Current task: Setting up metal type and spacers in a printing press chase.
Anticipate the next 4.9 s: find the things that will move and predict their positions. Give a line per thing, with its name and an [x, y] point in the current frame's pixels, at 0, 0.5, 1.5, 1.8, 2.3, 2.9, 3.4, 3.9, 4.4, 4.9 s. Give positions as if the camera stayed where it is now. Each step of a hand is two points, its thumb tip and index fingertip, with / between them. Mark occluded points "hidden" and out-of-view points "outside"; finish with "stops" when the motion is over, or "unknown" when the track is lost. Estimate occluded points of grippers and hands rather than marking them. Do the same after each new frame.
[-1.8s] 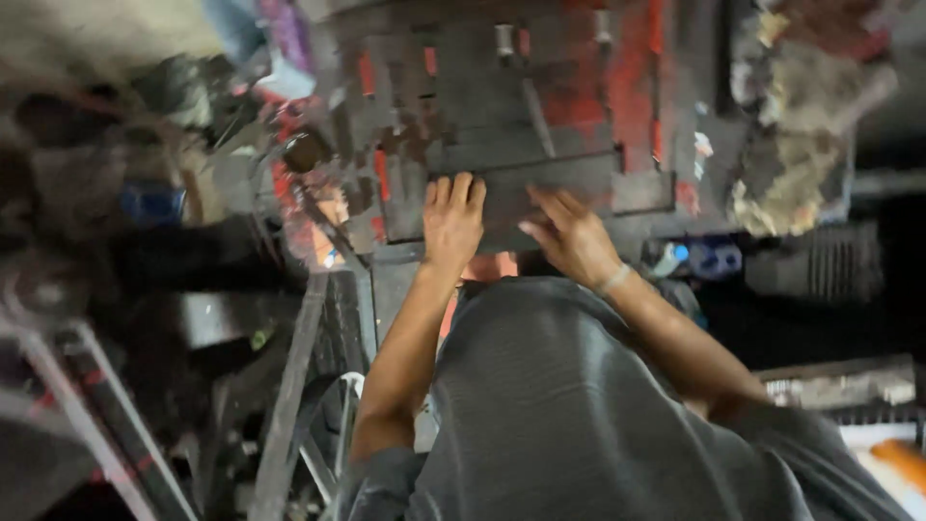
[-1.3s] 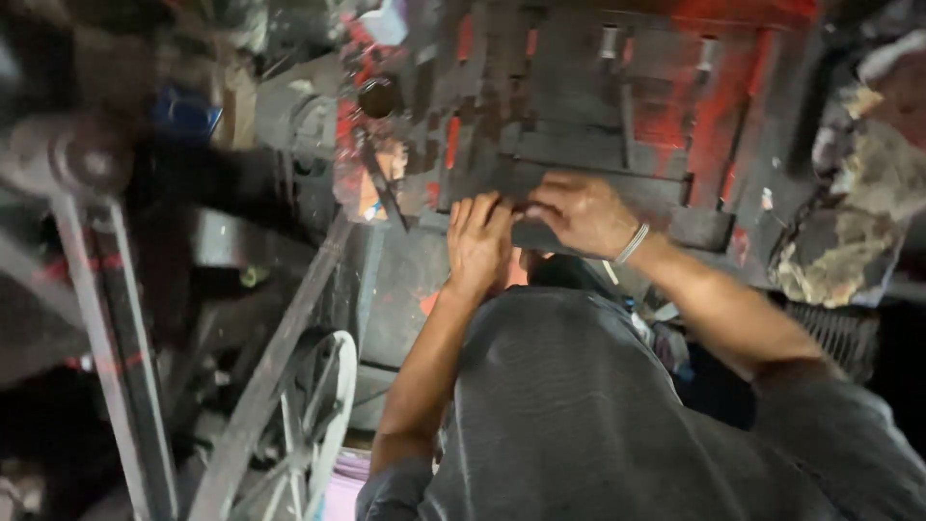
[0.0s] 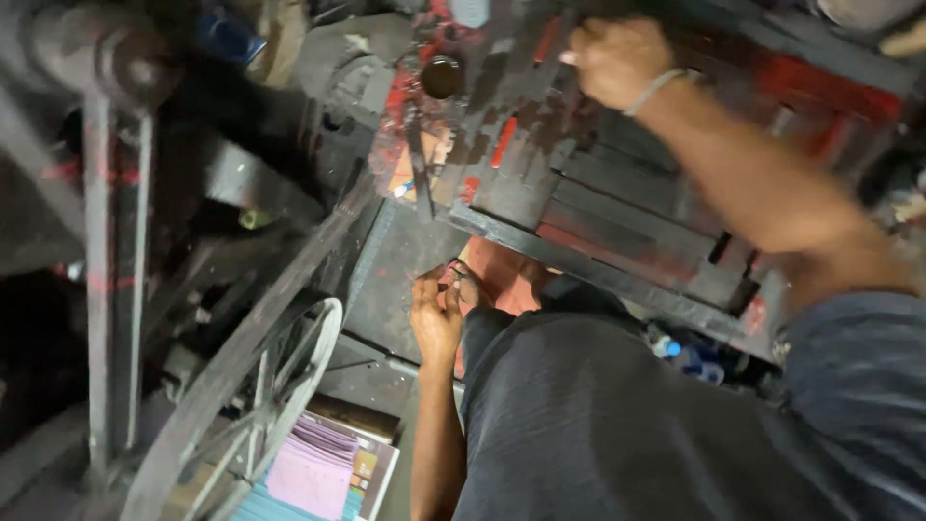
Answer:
dirty wiping rag: hidden hidden [884, 316] [825, 117] [562, 44] [564, 93] [568, 95] [565, 78] [556, 70] [610, 45]
flat dark metal strip: [420, 171] [417, 158] [417, 161] [424, 144] [411, 164] stops
left hand: [455, 283]/[443, 265] [441, 208]/[416, 191] [425, 194]/[412, 190] [439, 185]/[421, 177] [477, 211]/[462, 197] [501, 116]/[497, 108] [494, 98]/[494, 93] [501, 103]/[499, 99] [500, 97]/[500, 87] [499, 94]/[499, 86]
right hand: [571, 63]/[590, 58] [784, 223]/[788, 217] [893, 300]/[905, 274] [837, 149]/[838, 120] [607, 57]/[599, 44] [565, 81]/[555, 61] [562, 86]/[559, 74] [562, 57]/[577, 45] [565, 71]/[562, 50] [608, 44]/[602, 21]

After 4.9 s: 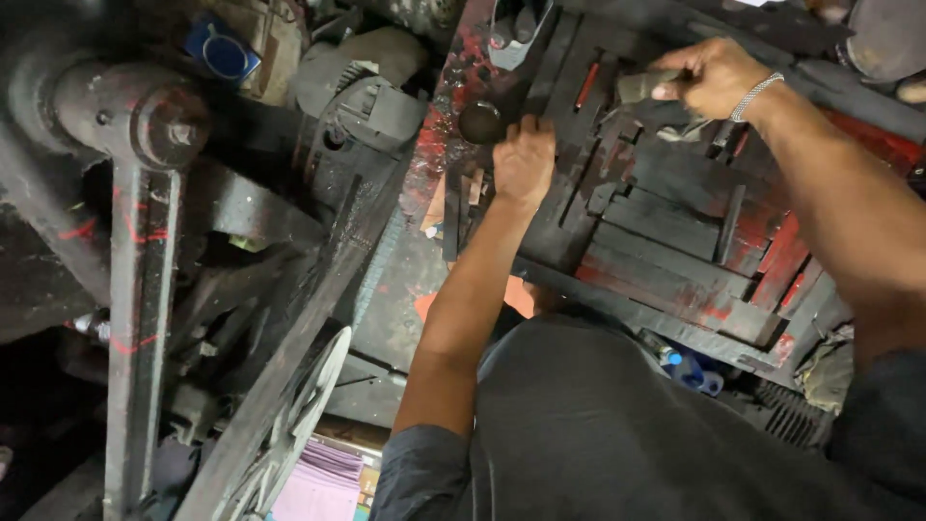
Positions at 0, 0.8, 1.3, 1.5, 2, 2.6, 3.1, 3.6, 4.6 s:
dirty wiping rag: [658, 98] [612, 123] [612, 137] [603, 135] [615, 157] [608, 169] [590, 131] [645, 127] outside
left hand: [541, 141]/[541, 133] [535, 144]/[536, 137] [541, 148]/[529, 132] [544, 156]/[528, 132] [547, 155]/[535, 136] [547, 155]/[539, 132] [548, 155]/[541, 142] [539, 155]/[534, 137] [569, 185]/[573, 167]
right hand: [657, 99]/[649, 74] [633, 123]/[603, 113] [616, 154]/[599, 135] [612, 153]/[596, 133] [580, 127]/[597, 118] [593, 139]/[591, 151] [601, 86]/[592, 91] [639, 119]/[667, 104] [906, 315]/outside

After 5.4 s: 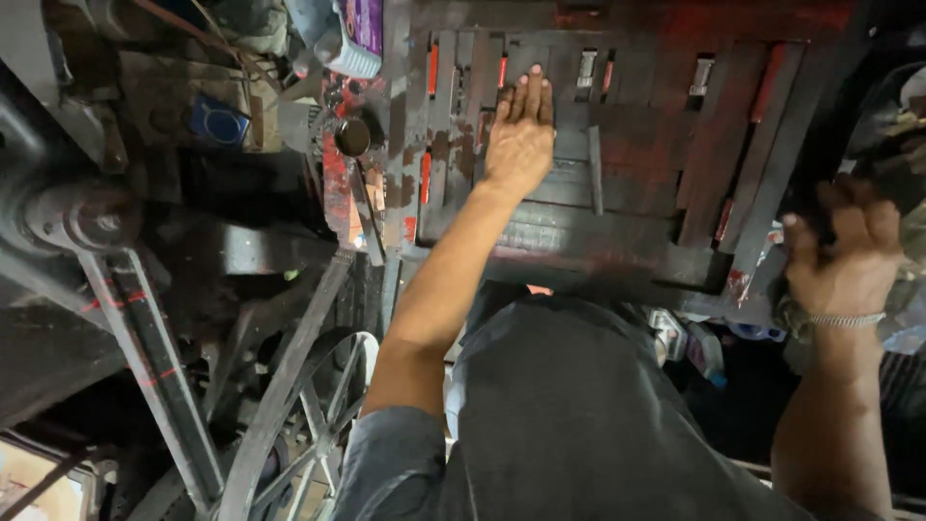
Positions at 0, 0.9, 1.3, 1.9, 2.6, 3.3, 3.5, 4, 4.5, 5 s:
short steel rod: [595, 169] hidden hidden hidden hidden hidden [579, 143] [579, 151] [580, 149] [604, 160]
left hand: [534, 126]/[539, 79] [557, 130]/[551, 74] [548, 105]/[550, 68] [546, 113]/[550, 71] [547, 117]/[549, 76] [558, 110]/[556, 69] [557, 112]/[557, 70] [552, 114]/[553, 70] [556, 112]/[557, 74] [558, 107]/[564, 90]
right hand: [794, 223]/[825, 197] [621, 213]/[595, 167] [616, 213]/[576, 166] [605, 212]/[578, 168] [590, 201]/[588, 170] [562, 150]/[594, 144] [565, 165]/[575, 146] [564, 178]/[575, 170] [568, 168]/[577, 156] [613, 134]/[617, 116]

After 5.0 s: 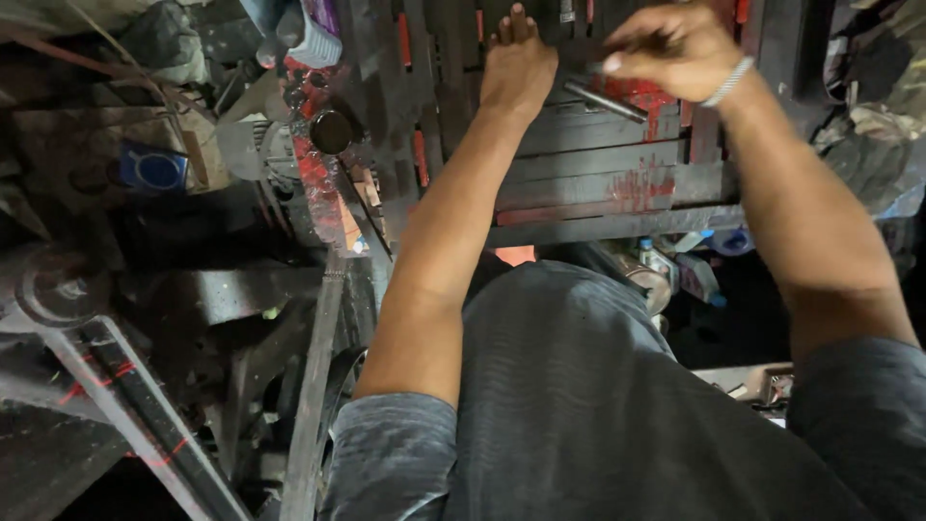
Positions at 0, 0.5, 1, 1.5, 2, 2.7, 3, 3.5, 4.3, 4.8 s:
dirty wiping rag: hidden hidden hidden hidden hidden hidden [883, 71] outside [571, 211] [503, 274]
short steel rod: [605, 101] [608, 106] [573, 96] [576, 91] [585, 85] [600, 116] stops
left hand: [533, 65]/[535, 47] [539, 55]/[533, 23] [524, 235]/[505, 203] [511, 255]/[494, 227] [512, 259]/[500, 237] [500, 257]/[496, 232] [505, 256]/[497, 230] [510, 259]/[500, 231] [512, 263]/[514, 255] [472, 280]/[473, 271]
right hand: [611, 71]/[609, 53] [574, 110]/[574, 93] [560, 127]/[556, 114] [564, 110]/[567, 91] [564, 113]/[578, 84] [808, 158]/[824, 152] [867, 83]/outside outside [583, 224]/[585, 192] [493, 277]/[501, 258]

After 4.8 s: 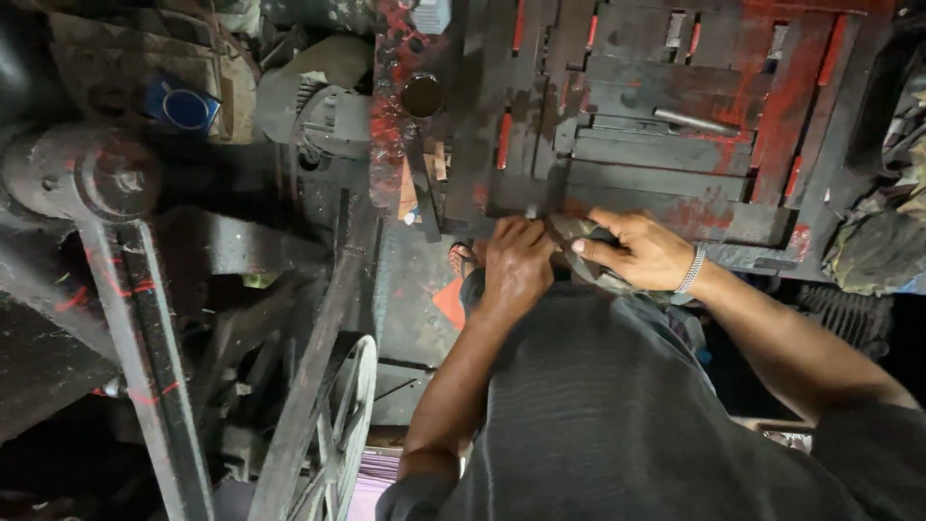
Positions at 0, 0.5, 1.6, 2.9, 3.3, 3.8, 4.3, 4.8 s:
dirty wiping rag: [586, 249] [603, 20] [584, 37] hidden outside [916, 192] [873, 193] [873, 193]
short steel rod: [694, 123] [694, 123] [694, 123] [694, 123] [694, 123] [694, 123] [683, 122] [748, 259]
left hand: [549, 252]/[553, 242] [547, 255]/[535, 220] [548, 234]/[541, 210] [561, 248]/[556, 215] [572, 248]/[563, 217] [566, 246]/[570, 217] [554, 245]/[559, 220] [556, 236]/[560, 225]
right hand: [577, 249]/[584, 234] [594, 20]/outside [566, 72]/[550, 59] unknown

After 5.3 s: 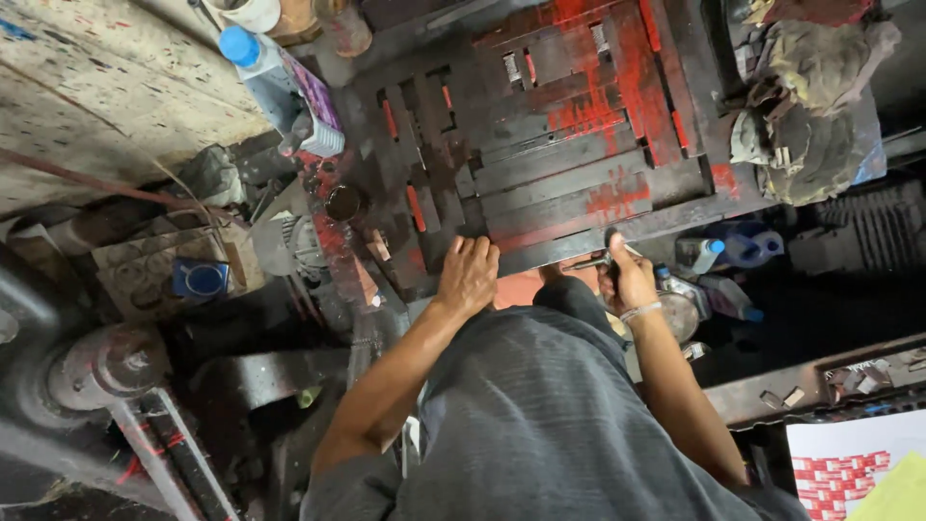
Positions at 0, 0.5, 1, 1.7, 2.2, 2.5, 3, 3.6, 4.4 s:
left hand: [492, 270]/[491, 256] [569, 183]/[553, 142] [612, 101]/[598, 27] [589, 110]/[576, 56] [515, 119]/[495, 76] [517, 121]/[500, 76] [655, 179]/[674, 113] [668, 181]/[656, 101] [519, 279]/[501, 241]
right hand: [618, 238]/[600, 257] [613, 233]/[602, 259] [607, 234]/[598, 258] [607, 239]/[603, 262] [612, 230]/[596, 257] [610, 234]/[596, 259] [609, 230]/[596, 252] [610, 232]/[599, 252] [625, 238]/[629, 252]

